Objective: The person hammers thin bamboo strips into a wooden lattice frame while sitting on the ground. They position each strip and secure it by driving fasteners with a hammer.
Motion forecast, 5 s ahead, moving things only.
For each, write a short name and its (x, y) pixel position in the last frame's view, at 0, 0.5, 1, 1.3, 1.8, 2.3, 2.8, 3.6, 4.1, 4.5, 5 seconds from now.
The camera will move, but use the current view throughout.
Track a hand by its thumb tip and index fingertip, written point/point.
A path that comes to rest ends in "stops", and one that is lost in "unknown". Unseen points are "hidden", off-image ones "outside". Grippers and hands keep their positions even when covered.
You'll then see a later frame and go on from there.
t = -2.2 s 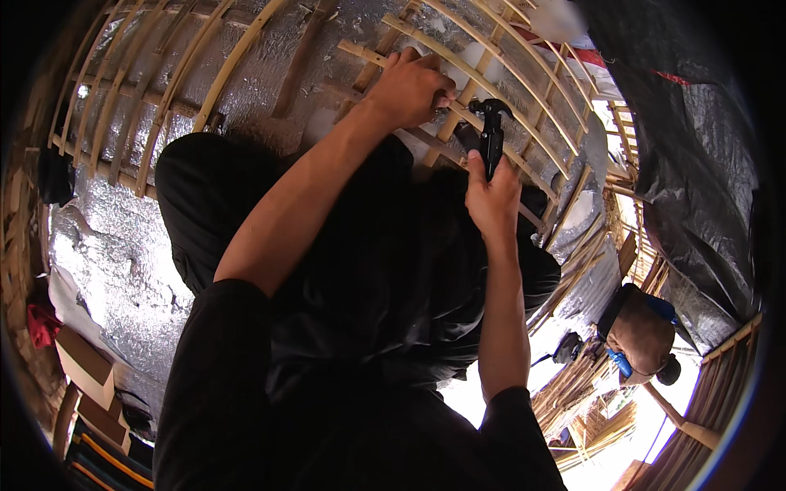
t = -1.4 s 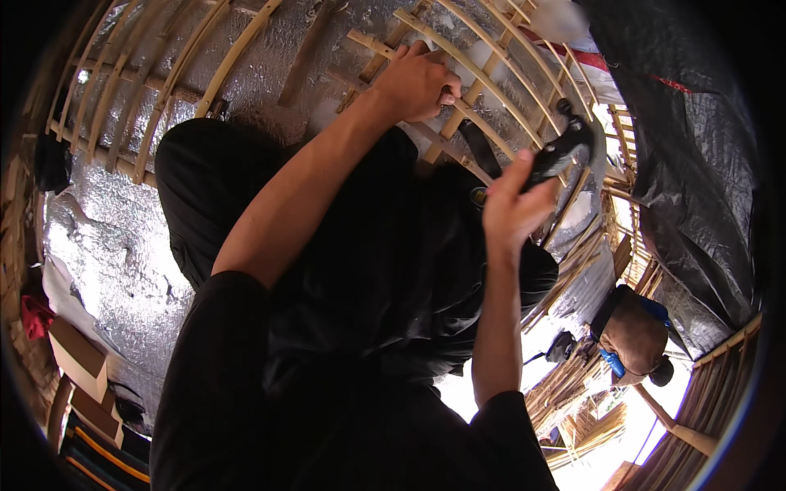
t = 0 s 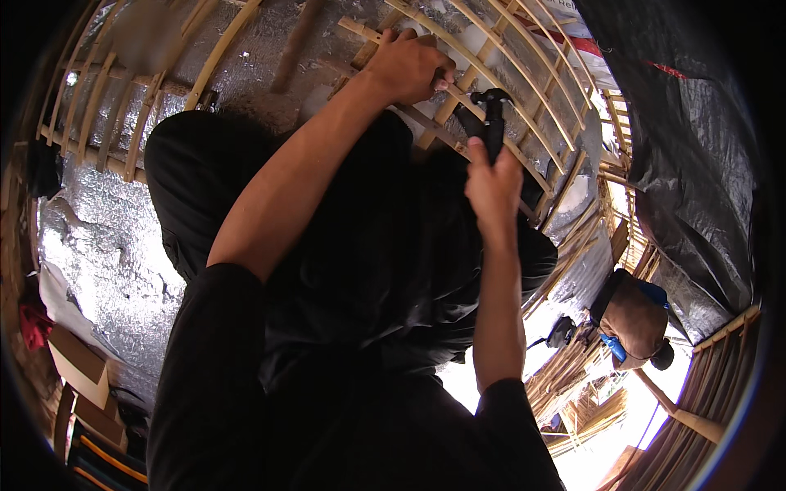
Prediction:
black claw hammer: (494, 123) (522, 126) (561, 123) (507, 123) (547, 109) (500, 118) (522, 125) (415, 189) (406, 182) (401, 169) (396, 162)
bamboo lattice panel with pale slats: (481, 71) (481, 71) (481, 71) (481, 71) (481, 71) (481, 71) (481, 71) (481, 71) (481, 71) (481, 71) (496, 58)
left hand: (441, 84)/(445, 78) (434, 82)/(441, 81) (440, 85)/(442, 78) (442, 79)/(445, 72) (443, 83)/(444, 77) (445, 86)/(449, 78) (446, 86)/(448, 79) (389, 26)/(388, 18) (224, 194)/(216, 185) (462, 111)/(472, 69) (431, 109)/(445, 76)
right hand: (474, 139)/(477, 155) (498, 139)/(502, 155) (528, 129)/(522, 145) (489, 136)/(501, 146) (522, 120)/(516, 143) (483, 137)/(494, 141) (495, 134)/(501, 143) (401, 205)/(419, 177) (399, 194)/(413, 178) (393, 183)/(405, 171) (393, 180)/(401, 167)

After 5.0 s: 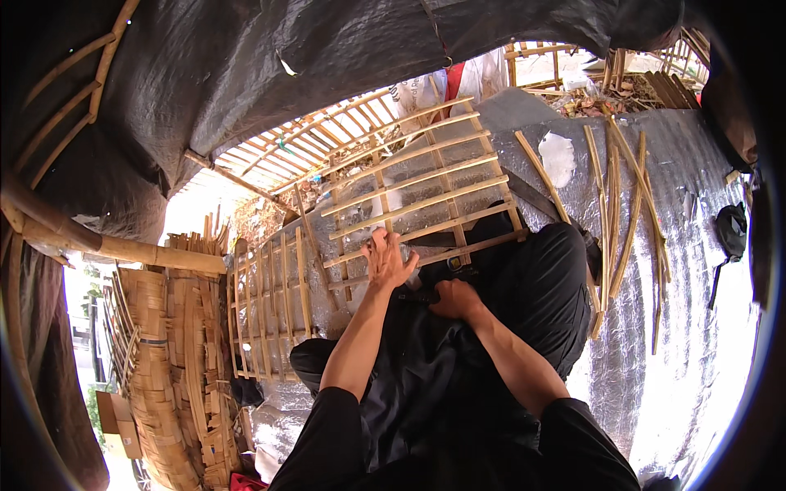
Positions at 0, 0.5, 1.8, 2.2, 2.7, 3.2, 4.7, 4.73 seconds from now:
black claw hammer: (427, 296) (425, 295) (435, 296) (450, 292) stops
bamboo lattice panel with pale slats: (418, 184) (400, 163) (405, 215) (416, 211) stops
bamboo lattice panel with darker slats: (270, 304) (270, 304) (270, 304) (282, 301) (245, 314) stops
left hand: (412, 254)/(396, 235) (405, 245)/(392, 237) (395, 256)/(385, 256) (301, 330)/(278, 336) (286, 354)/(255, 349) (264, 357)/(231, 345) (271, 356)/(240, 345) (274, 357)/(243, 346)
right hand: (431, 307)/(439, 295) (429, 309)/(438, 295) (435, 308)/(442, 292) (448, 301)/(456, 287) stops

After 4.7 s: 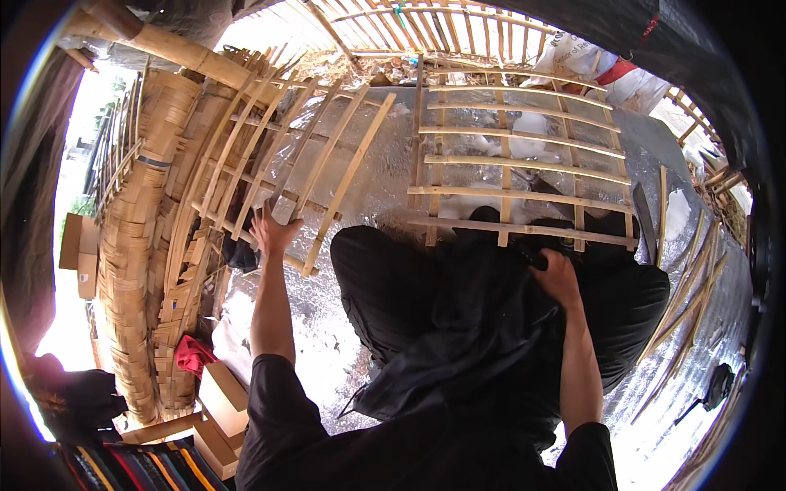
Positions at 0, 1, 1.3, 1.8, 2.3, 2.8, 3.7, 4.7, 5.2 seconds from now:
black claw hammer: (536, 259) (526, 256) (524, 255) (525, 257) (525, 258) (527, 263) (528, 279) (546, 200) (551, 199)
bamboo lattice panel with pale slats: (526, 155) (526, 153) (529, 144) (541, 147) stops
bamboo lattice panel with darker slats: (289, 160) (313, 163) stops
left hand: (299, 222)/(266, 195) (475, 229)/(481, 184) (475, 223)/(479, 181) (476, 230)/(483, 180) (448, 166)/(443, 149) (400, 150)/(394, 149) (445, 177)/(447, 172) (495, 189)/(492, 185) (508, 163)/(508, 159)

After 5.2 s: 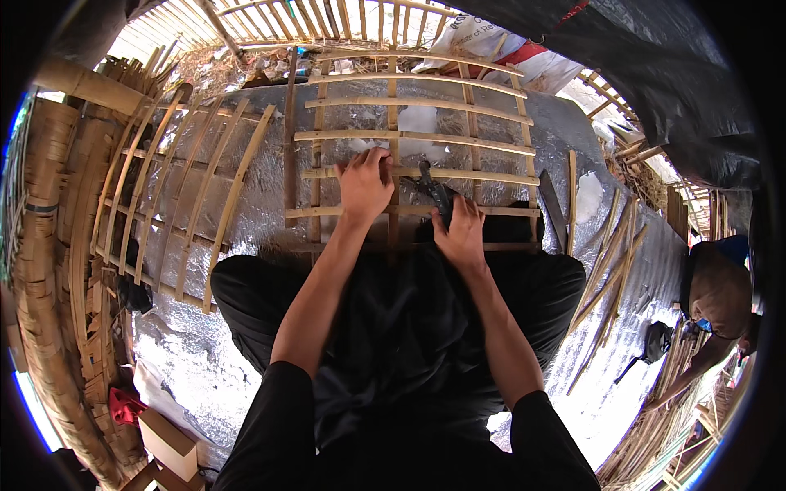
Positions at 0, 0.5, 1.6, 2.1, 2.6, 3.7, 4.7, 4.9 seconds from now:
black claw hammer: (437, 195) (435, 194) (420, 129) (430, 130) (427, 130) (427, 129) (434, 131) (435, 130)
left hand: (385, 162)/(384, 158) (393, 158)/(392, 153) (391, 164)/(391, 156) (386, 161)/(385, 156) (386, 164)/(389, 159) (384, 159)/(385, 156) (325, 143)/(322, 143) (386, 156)/(381, 151)
right hand: (434, 212)/(448, 201) (431, 209)/(446, 198) (404, 156)/(414, 158) (410, 151)/(418, 156) (408, 151)/(414, 157) (408, 151)/(412, 158) (417, 154)/(419, 153) (419, 155)/(420, 155)

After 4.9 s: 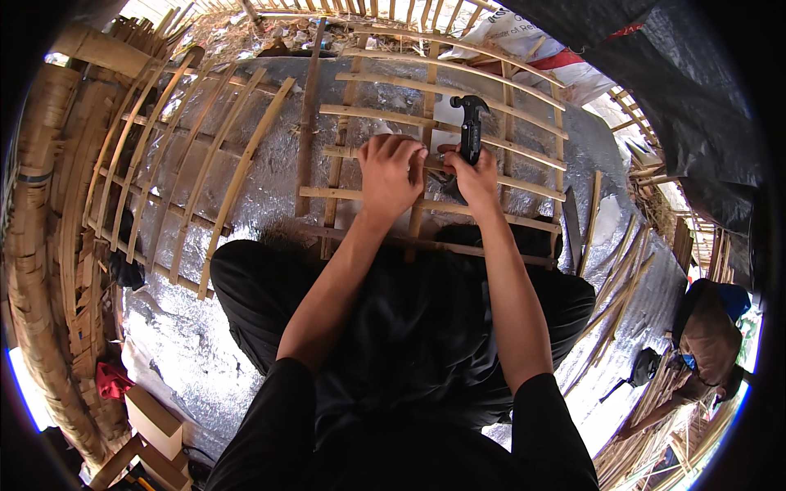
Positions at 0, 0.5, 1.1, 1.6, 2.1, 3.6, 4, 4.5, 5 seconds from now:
black claw hammer: (470, 130) (468, 132) (464, 131) (462, 129) (462, 129) (469, 147) (469, 168) (479, 156) (479, 184)
right hand: (450, 153)/(451, 154) (447, 154)/(447, 155) (443, 152)/(444, 154) (442, 152)/(442, 155) (442, 152)/(445, 153) (452, 157)/(463, 166) (451, 181)/(466, 191) (457, 179)/(471, 181) (464, 198)/(473, 206)

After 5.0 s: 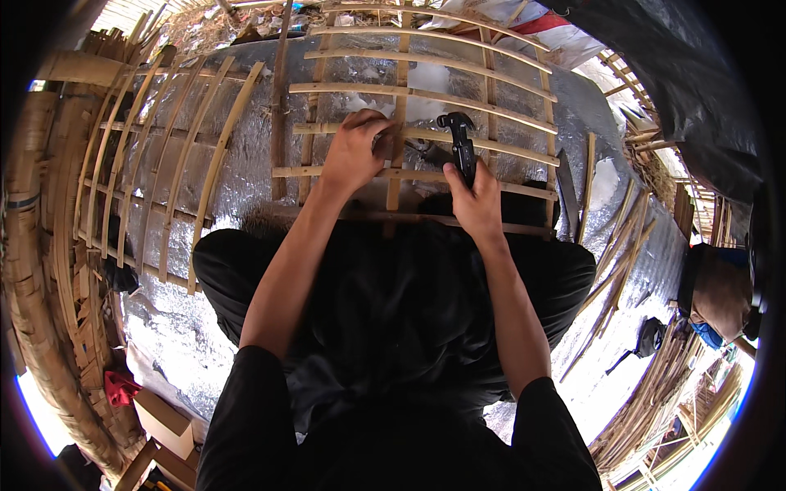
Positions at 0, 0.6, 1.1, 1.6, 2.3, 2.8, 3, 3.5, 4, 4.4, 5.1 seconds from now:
black claw hammer: (463, 149) (444, 139) (454, 112) (481, 105) (444, 135) (488, 113) (449, 128) (460, 130) (494, 123) (482, 115) (438, 154)
right hand: (447, 165)/(458, 172) (438, 154)/(455, 162) (440, 138)/(458, 141) (448, 138)/(463, 143) (435, 152)/(455, 154) (463, 140)/(464, 157) (445, 155)/(454, 164) (453, 152)/(466, 162) (452, 150)/(458, 163) (450, 139)/(458, 154) (432, 167)/(450, 170)

